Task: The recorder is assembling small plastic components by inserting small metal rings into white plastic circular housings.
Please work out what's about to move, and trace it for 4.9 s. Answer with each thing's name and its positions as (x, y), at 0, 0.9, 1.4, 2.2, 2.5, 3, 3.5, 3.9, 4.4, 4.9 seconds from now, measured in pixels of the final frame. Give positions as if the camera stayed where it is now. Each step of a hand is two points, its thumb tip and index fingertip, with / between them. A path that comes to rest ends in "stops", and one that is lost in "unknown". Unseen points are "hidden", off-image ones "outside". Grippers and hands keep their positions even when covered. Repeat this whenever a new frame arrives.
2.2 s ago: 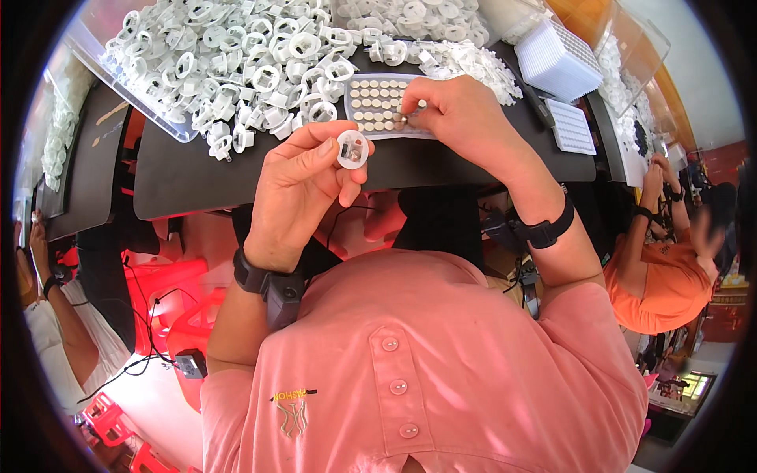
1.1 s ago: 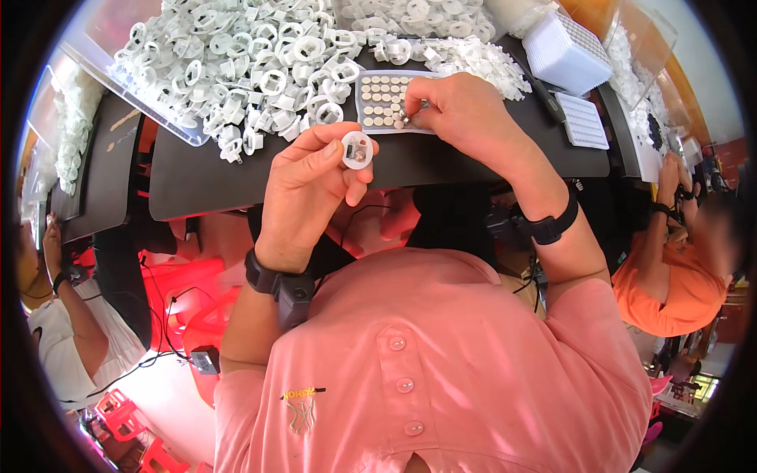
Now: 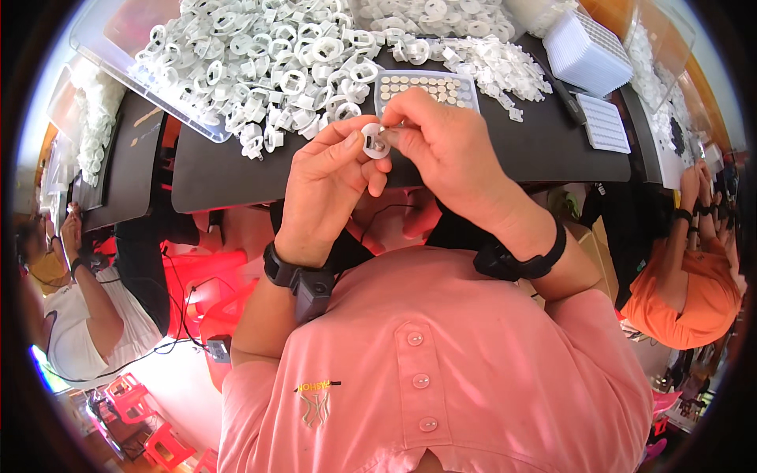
white plastic circular housing: (375, 141) (376, 142) (377, 143) (380, 143) (392, 136) (412, 125) (393, 142) (389, 151) stops
small round metal pieces: (383, 134) (383, 135) (384, 139) (432, 98) (462, 103) (445, 111) (398, 140) (395, 147) (395, 154) (401, 150)
right hand: (399, 130)/(399, 122) (399, 138)/(396, 135) (392, 145)/(397, 140) (446, 105)/(449, 96) (468, 109)/(475, 100) (454, 119)/(461, 110) (407, 148)/(414, 144) (399, 150)/(409, 151) (402, 160)/(406, 157) (410, 158)/(414, 151)

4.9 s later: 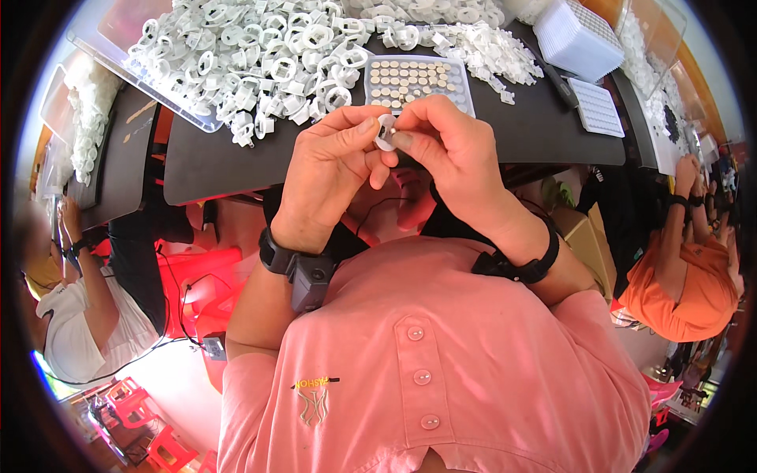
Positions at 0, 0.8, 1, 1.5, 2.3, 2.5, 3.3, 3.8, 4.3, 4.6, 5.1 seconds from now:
white plastic circular housing: (386, 132) (385, 132) (386, 130) (379, 131) (376, 131) (379, 131) (378, 126) (376, 127) (377, 126) (376, 125) (373, 119)
left hand: (365, 120)/(386, 115) (366, 119)/(383, 114) (368, 120)/(384, 113) (356, 119)/(379, 111) (350, 120)/(375, 109) (354, 121)/(377, 110) (356, 117)/(377, 108) (353, 118)/(375, 107) (356, 117)/(377, 108) (355, 117)/(373, 106) (353, 113)/(371, 103)
right hand: (401, 139)/(404, 131) (399, 141)/(404, 141) (396, 140)/(403, 138) (390, 137)/(399, 138) (453, 99)/(454, 93) (439, 95)/(435, 90) (400, 123)/(401, 114) (393, 134)/(396, 126) (397, 131)/(394, 125) (395, 126)/(395, 124) (391, 124)/(394, 121)

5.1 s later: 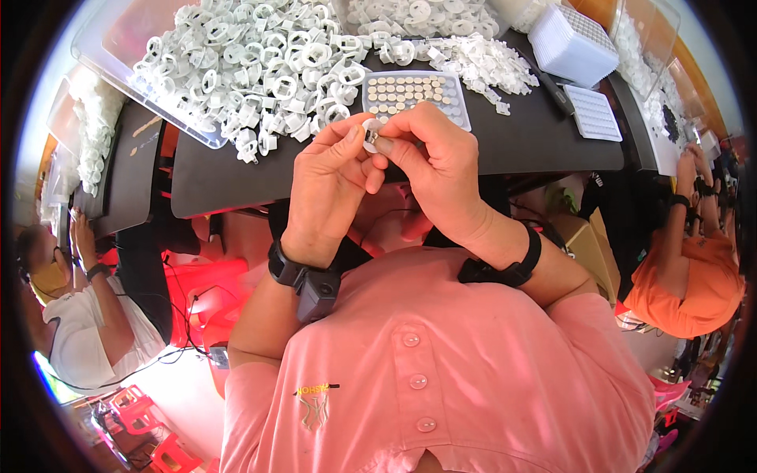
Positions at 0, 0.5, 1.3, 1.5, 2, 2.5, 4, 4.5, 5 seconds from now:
white plastic circular housing: (371, 135) (369, 129) (365, 139) (364, 139) (371, 146) (376, 140) (388, 138) (385, 132) (386, 129)
small round metal pieces: (374, 135) hidden hidden hidden hidden hidden hidden hidden (391, 131)
left hand: (352, 129)/(369, 119) (349, 120)/(369, 113) (342, 129)/(361, 118) (343, 131)/(360, 120) (344, 135)/(365, 122) (353, 136)/(372, 120) (387, 153)/(388, 120) (382, 144)/(389, 115) (367, 122)/(392, 111)
right hand: (388, 139)/(391, 137) (377, 136)/(387, 138) (368, 134)/(379, 139) (370, 133)/(378, 138) (373, 144)/(381, 141) (385, 132)/(389, 132) (400, 142)/(406, 124) (398, 137)/(404, 134) (405, 127)/(407, 126)

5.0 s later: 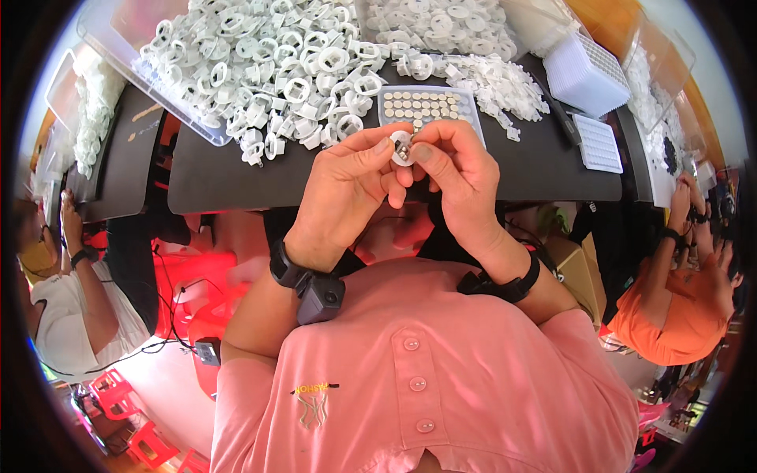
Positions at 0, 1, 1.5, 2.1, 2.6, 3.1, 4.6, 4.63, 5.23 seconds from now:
white plastic circular housing: (401, 148) (400, 102) (391, 147) (389, 151) (405, 143) (422, 115) (434, 99) (437, 100) (445, 97)
left hand: (383, 139)/(408, 128) (394, 101)/(401, 83) (367, 146)/(393, 120) (363, 146)/(388, 128) (386, 135)/(404, 124) (414, 96)/(426, 111) (432, 92)/(434, 84) (431, 92)/(434, 84) (432, 86)/(443, 78)
right hand: (421, 148)/(422, 147) (455, 159)/(467, 152) (466, 141)/(472, 135) (431, 145)/(430, 136) (429, 150)/(423, 139) (451, 138)/(446, 128) (470, 132)/(471, 116) (470, 132)/(471, 115) (468, 142)/(470, 112)

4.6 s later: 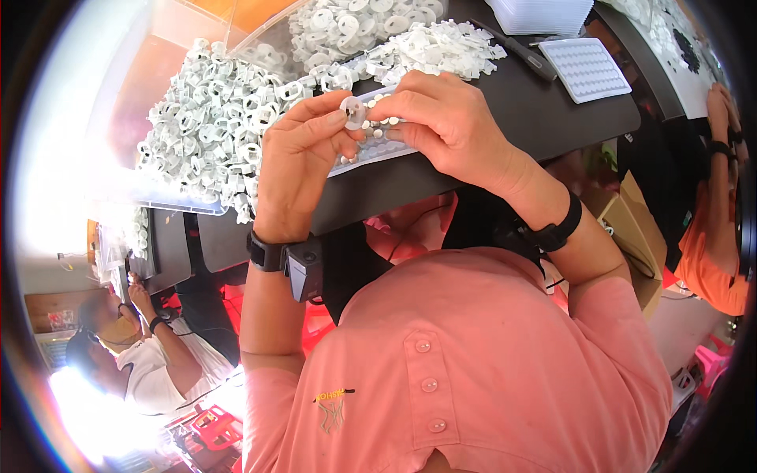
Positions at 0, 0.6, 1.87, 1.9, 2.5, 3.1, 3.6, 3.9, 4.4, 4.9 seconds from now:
white plastic circular housing: (354, 112) (353, 108) (364, 116) (365, 115) (351, 120) (327, 118) (328, 126) (349, 124) (331, 128) (309, 134)
left hand: (335, 113)/(347, 97) (332, 108)/(351, 88) (352, 108)/(360, 96) (352, 109)/(360, 97) (355, 118)/(350, 100) (338, 129)/(333, 103) (334, 135)/(326, 118) (322, 131)/(323, 123) (363, 116)/(355, 106) (283, 124)/(306, 120)
right hand: (400, 127)/(383, 114) (397, 140)/(372, 116) (386, 143)/(378, 116) (385, 145)/(375, 116) (387, 122)/(383, 112) (401, 118)/(398, 113) (401, 120)/(399, 114) (405, 121)/(403, 115) (404, 120)/(402, 113) (405, 129)/(402, 120)

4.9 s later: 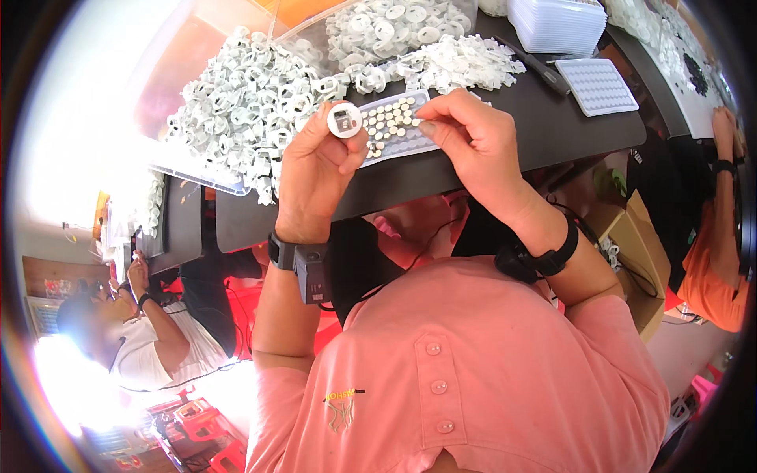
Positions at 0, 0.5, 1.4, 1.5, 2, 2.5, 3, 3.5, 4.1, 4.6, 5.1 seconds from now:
white plastic circular housing: (344, 119) (358, 127) (366, 112) (364, 112) (365, 112) (363, 114) (361, 122) (356, 124) stops
small round metal pieces: hidden (368, 133) (368, 114) (368, 112) hidden hidden hidden hidden hidden hidden hidden
left hand: (320, 109)/(341, 108) (335, 121)/(352, 109) (349, 105)/(357, 101) (349, 102)/(356, 100) (347, 103)/(357, 100) (346, 98)/(354, 102) (353, 105)/(355, 108) (347, 105)/(349, 109) (343, 109)/(350, 115) (345, 113)/(351, 118) (343, 106)/(348, 115)
right hand: (431, 125)/(429, 116) (372, 140)/(372, 129) (390, 119)/(382, 115) (390, 119)/(383, 114) (391, 119)/(379, 108) (395, 128)/(378, 114) (408, 127)/(382, 124) (405, 131)/(375, 128) (403, 133)/(375, 129) (412, 127)/(380, 125) (411, 130)/(379, 129)

